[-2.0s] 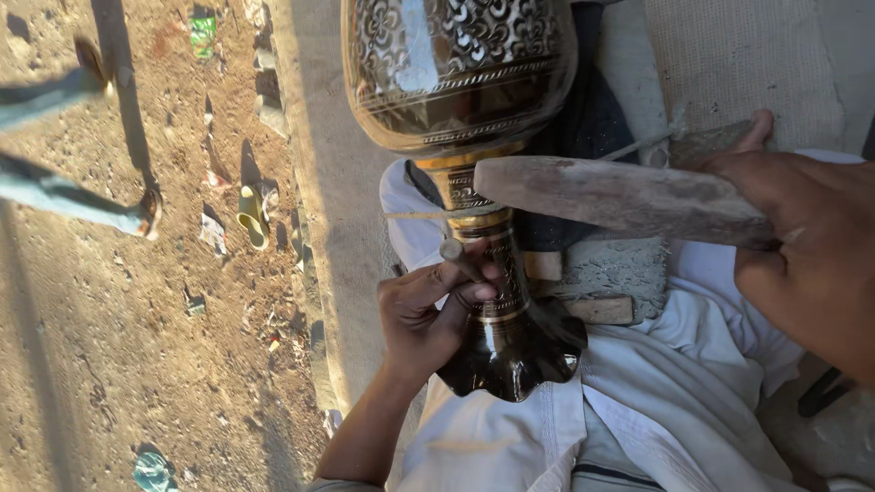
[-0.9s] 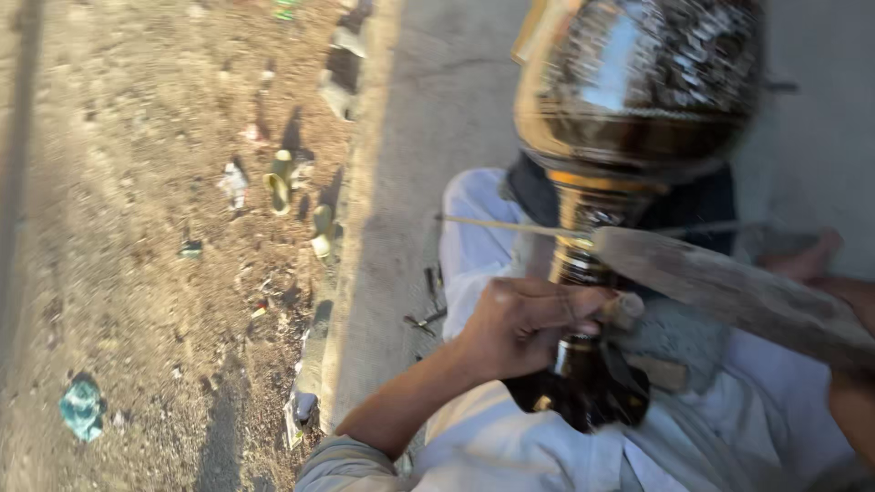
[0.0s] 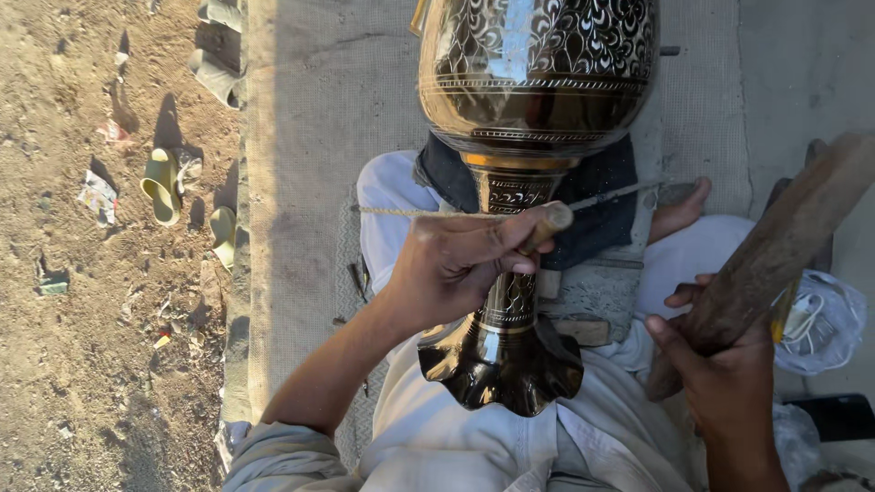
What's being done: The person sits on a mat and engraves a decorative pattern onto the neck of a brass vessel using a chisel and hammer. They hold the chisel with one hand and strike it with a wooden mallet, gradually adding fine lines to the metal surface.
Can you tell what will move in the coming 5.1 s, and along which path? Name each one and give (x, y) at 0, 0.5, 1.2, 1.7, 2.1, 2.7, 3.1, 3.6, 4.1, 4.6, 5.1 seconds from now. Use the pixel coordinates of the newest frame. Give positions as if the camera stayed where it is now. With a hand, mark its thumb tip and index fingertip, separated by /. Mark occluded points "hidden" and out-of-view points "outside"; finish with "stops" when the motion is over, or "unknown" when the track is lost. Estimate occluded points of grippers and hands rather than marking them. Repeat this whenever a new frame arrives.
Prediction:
wooden-handled chisel: (541, 232) (550, 243) (480, 227) (531, 239) (549, 238) (595, 304) (574, 305) (506, 243) (531, 248) (571, 252) (594, 300)
wooden stick mallet: (766, 262) (718, 216) (791, 85) (648, 148) (662, 209) (689, 343) (737, 354) (692, 149) (652, 151) (706, 222) (800, 364)
left hand: (519, 258)/(550, 207) (495, 258)/(559, 219) (491, 252)/(477, 208) (496, 261)/(523, 217) (507, 260)/(555, 220) (528, 292)/(580, 296) (511, 290)/(572, 287) (485, 262)/(509, 226) (499, 270)/(526, 233) (504, 275)/(564, 238) (518, 292)/(587, 281)
right hand: (662, 320)/(703, 279) (711, 260)/(724, 231) (708, 164)/(703, 122) (769, 207)/(725, 157) (728, 252)/(728, 205) (677, 330)/(715, 330) (697, 328)/(719, 328) (722, 220)/(711, 184) (740, 210)/(725, 171) (724, 263)/(734, 247) (691, 320)/(722, 317)

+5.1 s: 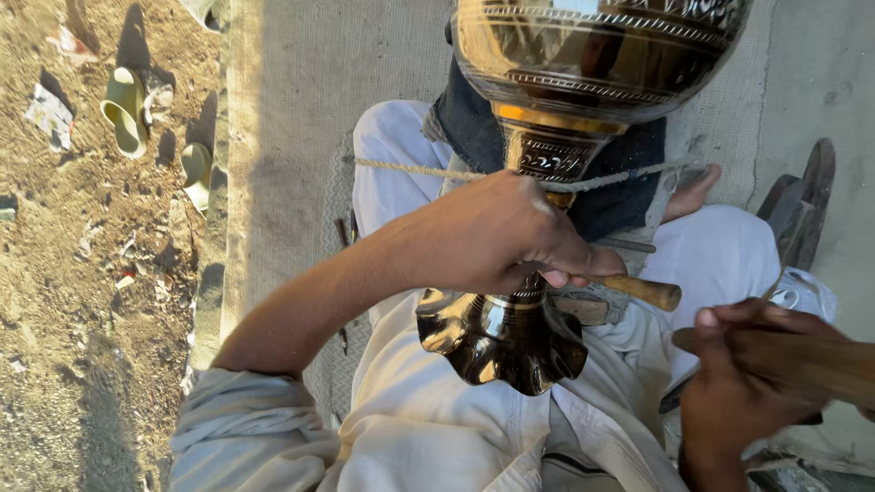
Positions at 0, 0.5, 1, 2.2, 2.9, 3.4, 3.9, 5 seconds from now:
wooden-handled chisel: (626, 286) (597, 303) (584, 272) (516, 226) (593, 248) (589, 306) (560, 311) (488, 221)
wooden stick mallet: (807, 364) (799, 410) (809, 355) (689, 181) (721, 256) (820, 411) (846, 420) (598, 147)
left hand: (542, 270)/(623, 266) (547, 293)/(604, 295) (532, 267)/(587, 256) (505, 249)/(530, 206) (520, 262)/(589, 233) (537, 298)/(597, 293) (526, 296)/(578, 304) (498, 254)/(504, 219)
right hand: (702, 311)/(735, 311) (709, 324)/(755, 329) (730, 316)/(758, 306) (783, 215)/(771, 175) (727, 264)/(757, 240) (716, 331)/(769, 335) (764, 341)/(769, 358) (707, 169)/(666, 125)

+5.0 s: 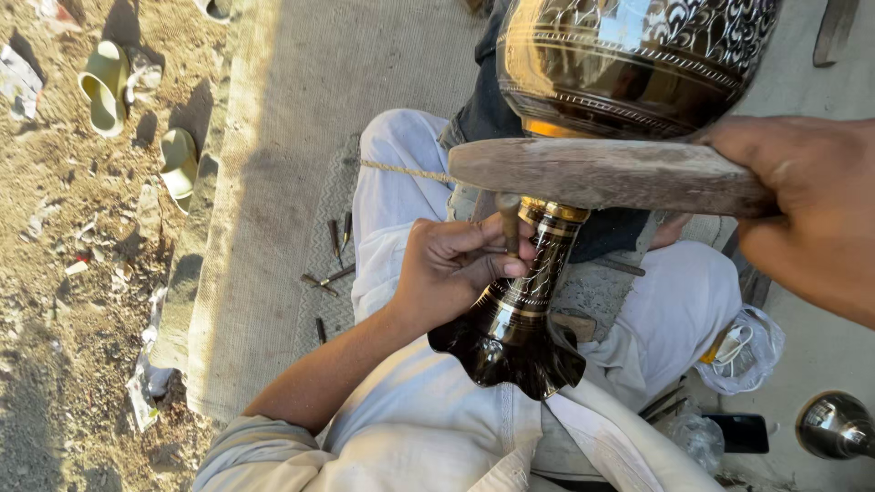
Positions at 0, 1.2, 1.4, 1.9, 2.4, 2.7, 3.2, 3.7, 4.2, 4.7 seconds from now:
engraved brass vase: (591, 115) (573, 133) (580, 127) stops
wooden-handled chisel: (511, 232) (428, 219) (415, 239) (426, 236) (521, 193) (519, 202) (557, 210) (625, 266) (606, 306) (633, 287)
wooden stick mallet: (618, 175) (501, 376) (545, 351) (559, 392) (768, 245) (699, 185) (667, 178) (799, 341) (697, 398) (669, 305)
left hand: (517, 264)/(527, 231) (453, 251)/(448, 212) (444, 277)/(438, 236) (457, 270)/(450, 230) (527, 234)/(528, 177) (529, 237)/(534, 188) (549, 237)/(575, 196) (545, 256)/(608, 262) (552, 278)/(589, 295) (582, 288)/(649, 283)
right hand: (712, 204)/(681, 163) (565, 407)/(568, 350) (571, 376)/(570, 336) (567, 364)/(590, 343) (658, 315)/(687, 293) (740, 256)/(772, 211) (754, 235)/(734, 194) (700, 311)/(717, 311) (680, 346)/(691, 354) (651, 325)/(675, 322)

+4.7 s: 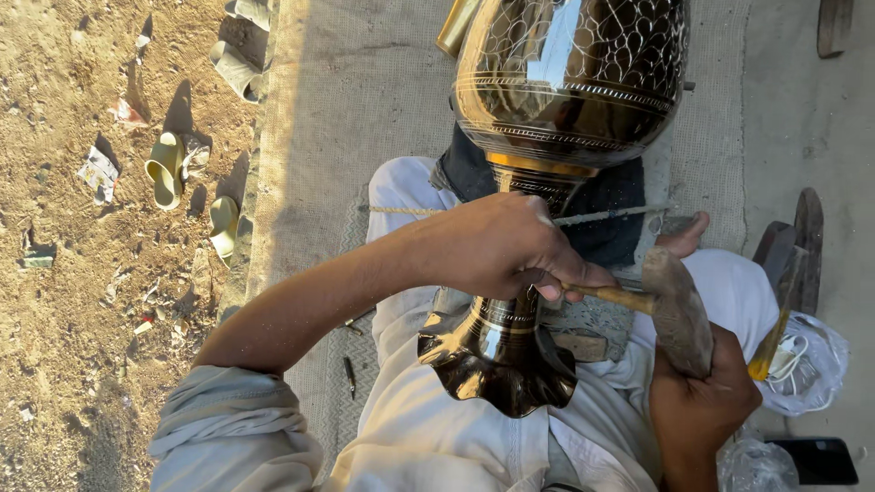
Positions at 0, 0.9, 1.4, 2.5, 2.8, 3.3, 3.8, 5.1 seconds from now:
wooden-handled chisel: (604, 292) (602, 312) (517, 228) (602, 281) (601, 317) (597, 338) (621, 323) (592, 276)
wooden stick mallet: (680, 314) (682, 361) (703, 269) (733, 326) (762, 409) (648, 368) (684, 369) (786, 217)
left hand: (555, 299)/(619, 287) (545, 299)/(601, 305) (523, 262)/(524, 205) (542, 288)/(608, 271) (525, 295)/(595, 306) (539, 308)/(585, 325) (548, 308)/(616, 318) (537, 292)/(595, 265)
right hand: (663, 337)/(688, 332) (676, 342)/(699, 340) (715, 297)/(736, 280) (703, 325)/(721, 309) (690, 349)/(714, 347) (665, 359)/(685, 357) (663, 353)/(684, 351) (733, 285)/(748, 258)

